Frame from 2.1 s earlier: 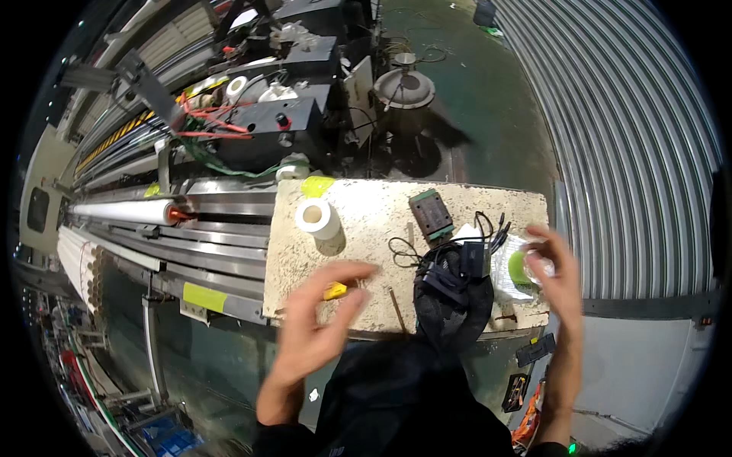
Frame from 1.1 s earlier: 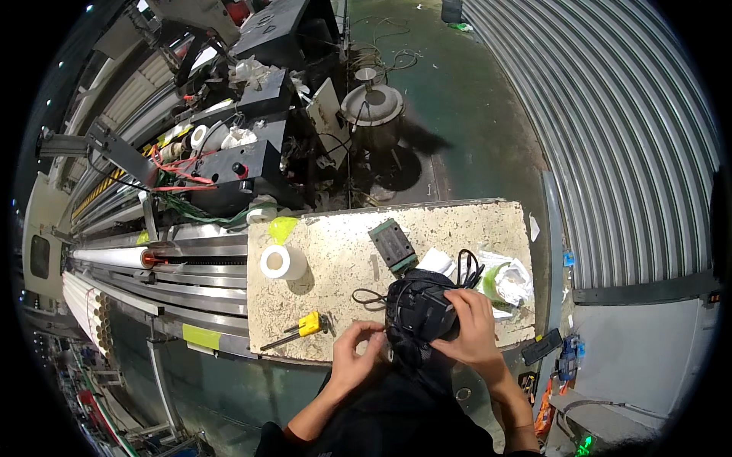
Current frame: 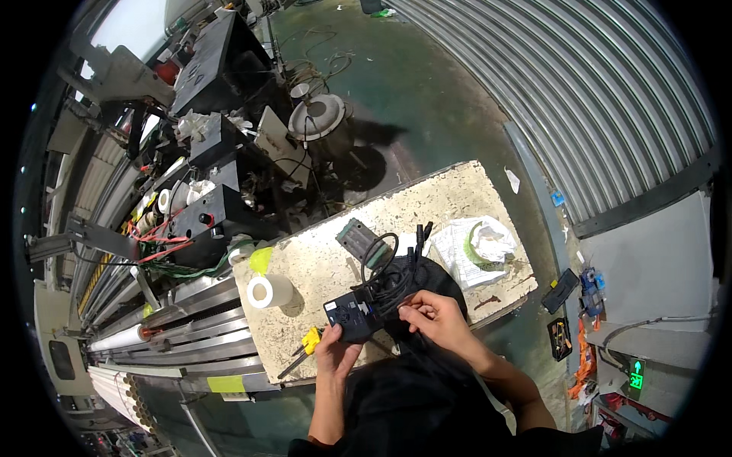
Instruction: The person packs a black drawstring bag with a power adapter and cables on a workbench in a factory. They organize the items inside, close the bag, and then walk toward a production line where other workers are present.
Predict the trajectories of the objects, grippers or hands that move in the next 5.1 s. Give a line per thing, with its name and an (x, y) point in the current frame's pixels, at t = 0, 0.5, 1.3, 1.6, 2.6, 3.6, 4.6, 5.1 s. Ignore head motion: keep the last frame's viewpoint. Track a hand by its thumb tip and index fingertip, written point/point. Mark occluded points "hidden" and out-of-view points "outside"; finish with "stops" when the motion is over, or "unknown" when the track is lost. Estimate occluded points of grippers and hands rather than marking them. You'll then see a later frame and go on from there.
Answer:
black adapter box with cables: (352, 315) (360, 320) (396, 308) (404, 300) (363, 330) (368, 282) (368, 311) (362, 315)
left hand: (335, 327)/(348, 306) (351, 337)/(353, 311) (369, 332)/(371, 305) (372, 316)/(384, 295) (353, 340)/(364, 304) (351, 276)/(370, 269) (358, 333)/(364, 292) (331, 328)/(359, 292)
right hand: (402, 310)/(402, 309) (390, 299)/(388, 295) (419, 287)/(415, 274) (427, 282)/(418, 270) (447, 310)/(453, 297) (443, 324)/(447, 304) (422, 325)/(422, 301) (437, 312)/(421, 302)

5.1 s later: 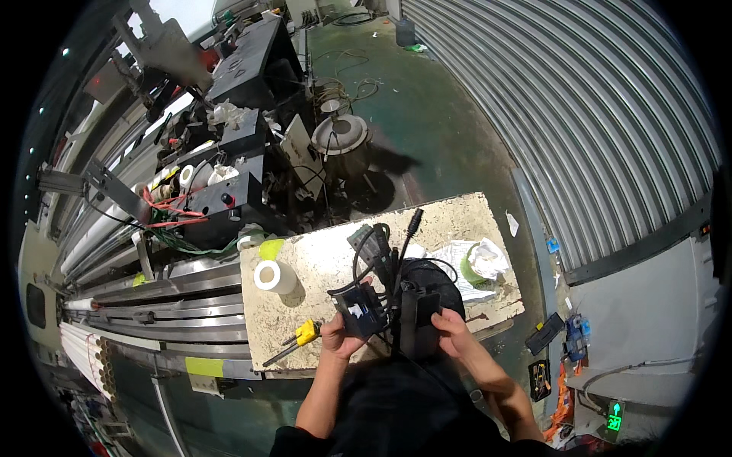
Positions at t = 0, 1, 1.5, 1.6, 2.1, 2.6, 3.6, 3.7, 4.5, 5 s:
black adapter box with cables: (361, 311) (363, 312) (355, 311) (354, 310) (347, 313) (343, 312) (349, 309) (349, 309) (365, 313) (374, 323)
dark power bank with round display: (421, 320) (429, 320) (424, 325) (433, 327) (413, 322) (407, 329) (423, 329) (423, 328) (440, 316) (424, 315)
left hand: (333, 314)/(362, 289) (341, 322)/(366, 297) (329, 319)/(356, 300) (329, 317)/(356, 299) (327, 320)/(354, 299) (325, 322)/(349, 299) (327, 317)/(353, 303) (327, 317)/(353, 303) (348, 321)/(363, 303) (356, 328)/(378, 306)
right hand: (431, 317)/(417, 308) (416, 339)/(435, 305) (444, 305)/(415, 306) (451, 302)/(416, 306) (405, 326)/(416, 309) (416, 317)/(406, 308) (439, 300)/(408, 304) unknown

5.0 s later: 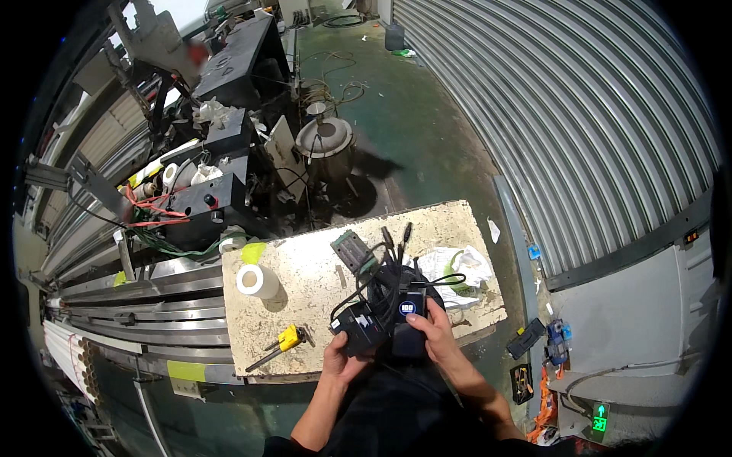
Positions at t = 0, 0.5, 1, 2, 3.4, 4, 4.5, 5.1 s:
black adapter box with cables: (359, 329) (352, 326) (356, 319) (356, 311) (351, 334) (370, 324) (393, 308) (385, 315)
dark power bank with round display: (409, 321) (413, 314) (427, 310) (373, 316) (323, 358) (388, 340) (407, 329) (402, 333)
left hand: (341, 334)/(362, 312) (319, 318)/(355, 314) (355, 332)/(350, 306) (368, 333)/(351, 307) (308, 349)/(341, 312) (387, 343)/(368, 305) (404, 339)/(382, 293) (389, 377)/(382, 344)
right hand: (409, 316)/(406, 301) (414, 307)/(414, 285) (443, 291)/(412, 291) (373, 321)/(379, 307) (404, 309)/(409, 299) (406, 341)/(406, 324) (412, 341)/(416, 331) (413, 334)/(417, 328)

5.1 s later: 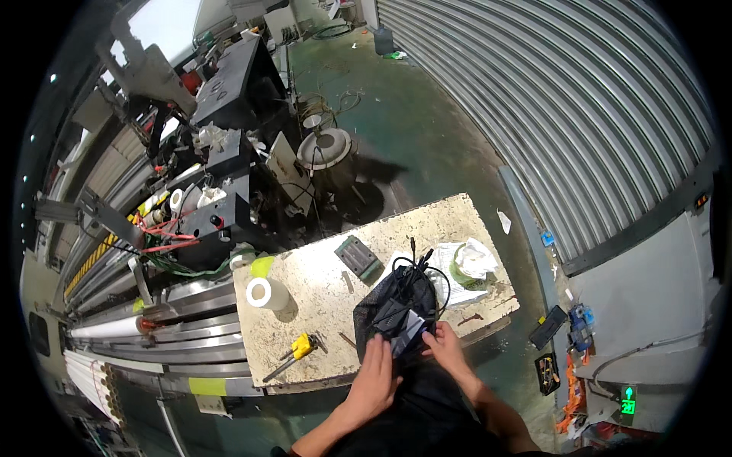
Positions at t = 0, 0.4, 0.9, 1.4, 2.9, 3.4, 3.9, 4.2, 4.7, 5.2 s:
black fabric bag: (392, 308) (394, 312) (391, 314) (387, 302) (393, 315) (413, 315) (397, 299) (399, 318) stops
black adapter box with cables: (391, 316) (391, 316) (389, 312) (391, 305) (376, 320) stops
left hand: (400, 378)/(389, 345) (364, 326)/(357, 319) (360, 321)/(359, 312) (367, 325)/(369, 314) (358, 304)/(353, 300) (361, 303)/(354, 294) (356, 321)/(347, 307) (337, 314)/(335, 308) (356, 327)/(346, 328) (346, 343)/(340, 333)
right hand: (424, 333)/(429, 326) (420, 331)/(434, 319) (388, 333)/(407, 300) (380, 339)/(397, 295) (419, 293)/(420, 267) (435, 277)/(431, 254) (445, 269)/(448, 257) (456, 290)/(444, 271) (445, 308)/(446, 286) (452, 306)/(449, 289)

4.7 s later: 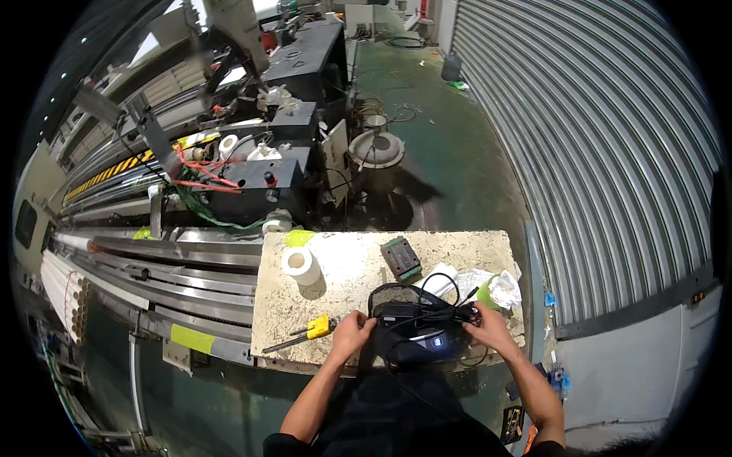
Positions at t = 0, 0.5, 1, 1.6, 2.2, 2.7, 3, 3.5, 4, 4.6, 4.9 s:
left hand: (376, 324)/(364, 322) (365, 335)/(362, 324) (364, 328)/(360, 323) (426, 294)/(413, 279) (423, 311)/(434, 295) (442, 297)/(429, 302) (439, 299)/(428, 291) (422, 367)/(424, 355) (428, 361)/(423, 360) (429, 373)/(434, 364) (403, 368)/(403, 352)
right hand: (465, 327)/(470, 308) (471, 327)/(472, 312) (462, 324)/(470, 315) (452, 305)/(457, 298) (453, 296)/(454, 292) (478, 285)/(472, 289) (463, 349)/(463, 346) (460, 345)/(456, 338) (477, 343)/(467, 352) (453, 366)/(442, 355) (468, 357)/(468, 347)

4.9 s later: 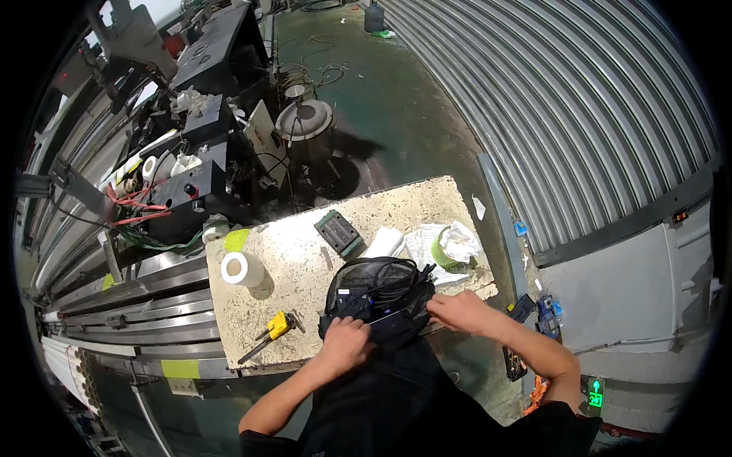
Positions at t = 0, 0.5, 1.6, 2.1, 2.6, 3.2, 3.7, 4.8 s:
left hand: (371, 347)/(367, 332) (334, 332)/(335, 325) (330, 295)/(336, 282) (326, 306)/(335, 294) (341, 300)/(346, 290) (347, 281)/(350, 273) (323, 326)/(320, 305) (325, 293)/(325, 293)
right hand: (436, 323)/(433, 312) (437, 302)/(441, 295) (433, 322)/(433, 312) (428, 325)/(421, 317) (395, 264)/(394, 255) (395, 279)/(394, 269) (407, 285)/(376, 280) (333, 310)/(328, 294)

